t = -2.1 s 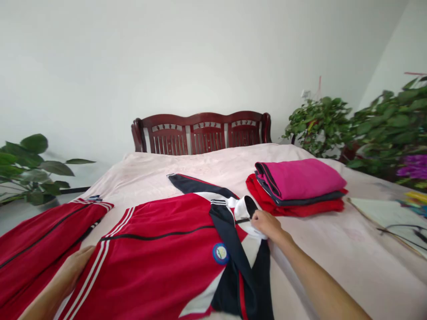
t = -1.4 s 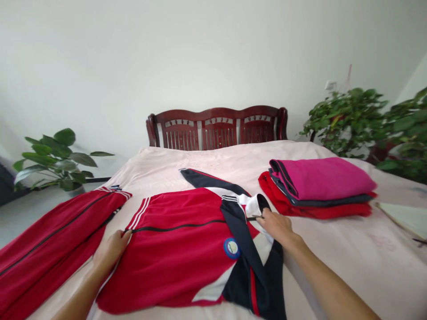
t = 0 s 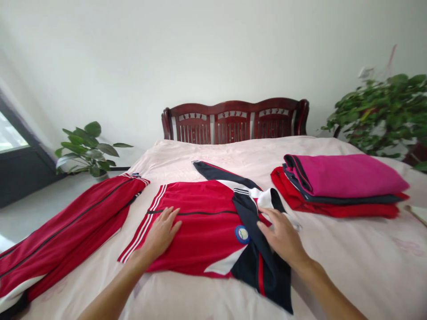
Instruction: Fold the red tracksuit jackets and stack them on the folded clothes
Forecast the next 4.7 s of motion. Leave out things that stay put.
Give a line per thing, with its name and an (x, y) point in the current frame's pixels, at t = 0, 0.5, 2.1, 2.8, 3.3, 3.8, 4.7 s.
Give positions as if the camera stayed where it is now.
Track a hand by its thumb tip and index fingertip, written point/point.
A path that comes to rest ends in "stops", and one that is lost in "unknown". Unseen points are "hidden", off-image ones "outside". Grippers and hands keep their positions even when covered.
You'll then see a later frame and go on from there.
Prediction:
left hand: (178, 222)/(178, 210) (180, 225)/(184, 214) (182, 217)/(183, 213) (211, 183)/(210, 182) (210, 180)/(211, 177) (191, 192)/(192, 185) (175, 216)/(175, 203)
right hand: (263, 223)/(260, 209) (257, 232)/(246, 220) (192, 299)/(189, 300) unknown

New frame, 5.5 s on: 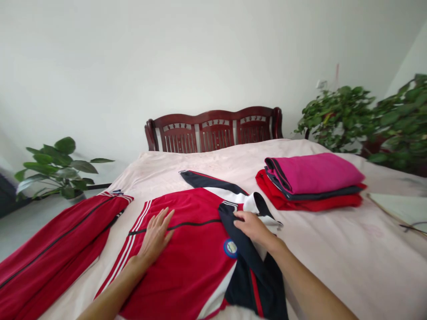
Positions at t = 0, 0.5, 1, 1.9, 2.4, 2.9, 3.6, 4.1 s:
red tracksuit jacket with navy sleeves and white collar: (200, 240) (201, 242) (197, 243) (201, 243) (201, 242) (203, 228) stops
left hand: (172, 227)/(175, 210) (161, 230)/(165, 226) (127, 239)/(132, 223) unknown
right hand: (235, 223)/(230, 223) (249, 262)/(235, 243) (248, 255)/(244, 258) (276, 260)/(262, 250) (278, 275)/(265, 270) (258, 224)/(251, 219) (232, 173)/(229, 173) (239, 224)/(231, 214)

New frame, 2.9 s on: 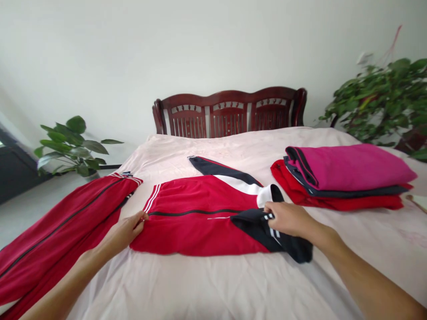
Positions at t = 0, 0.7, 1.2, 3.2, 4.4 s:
left hand: (145, 222)/(146, 224) (190, 246)/(192, 211) (154, 209)/(160, 197) (137, 230)/(135, 219) (235, 218)/(238, 210)
right hand: (276, 220)/(268, 214) (257, 163)/(251, 163) (255, 219)/(246, 207) (300, 237)/(291, 229) (289, 229)/(289, 237)

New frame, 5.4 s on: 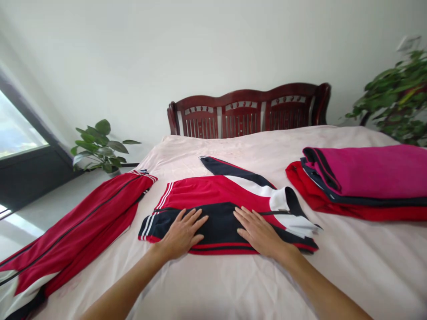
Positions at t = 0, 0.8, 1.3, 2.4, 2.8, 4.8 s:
left hand: (202, 237)/(209, 218) (166, 220)/(167, 208) (166, 220)/(167, 209) (163, 221)/(168, 209) (161, 222)/(167, 210) (161, 207)/(162, 206)
right hand: (238, 230)/(233, 214) (243, 228)/(240, 211) (235, 253)/(235, 246) (241, 229)/(235, 224) (239, 239)/(233, 219) (244, 230)/(243, 212)

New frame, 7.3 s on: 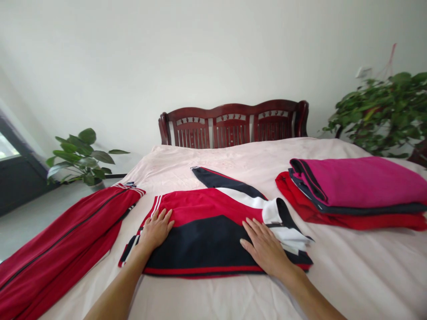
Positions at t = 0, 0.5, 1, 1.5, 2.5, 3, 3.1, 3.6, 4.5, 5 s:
left hand: (172, 221)/(171, 210) (172, 220)/(171, 210) (172, 220)/(171, 211) (172, 218)/(176, 211) (198, 245)/(203, 226) (198, 245)/(203, 226) (197, 245)/(203, 226) (172, 247)/(177, 229) (155, 243)/(159, 226) (153, 243)/(157, 227)
right hand: (241, 239)/(243, 222) (246, 235)/(247, 220) (247, 235)/(247, 220) (247, 235)/(247, 220) (250, 233)/(244, 220) (228, 256)/(223, 230) (228, 254)/(225, 229) unknown

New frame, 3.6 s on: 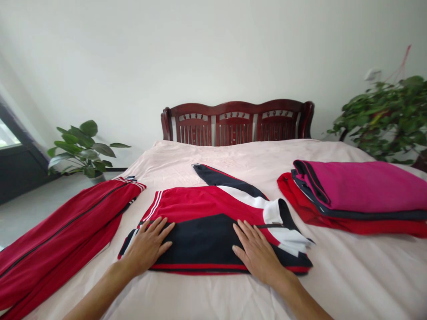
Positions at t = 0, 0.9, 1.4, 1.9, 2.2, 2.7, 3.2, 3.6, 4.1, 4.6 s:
left hand: (172, 242)/(177, 225) (155, 238)/(159, 221) (153, 237)/(158, 222) (152, 236)/(157, 222) (152, 236)/(157, 222) (152, 236)/(157, 223) (152, 236)/(157, 223) (152, 236)/(157, 223) (152, 236)/(157, 223) (191, 235)/(199, 220)

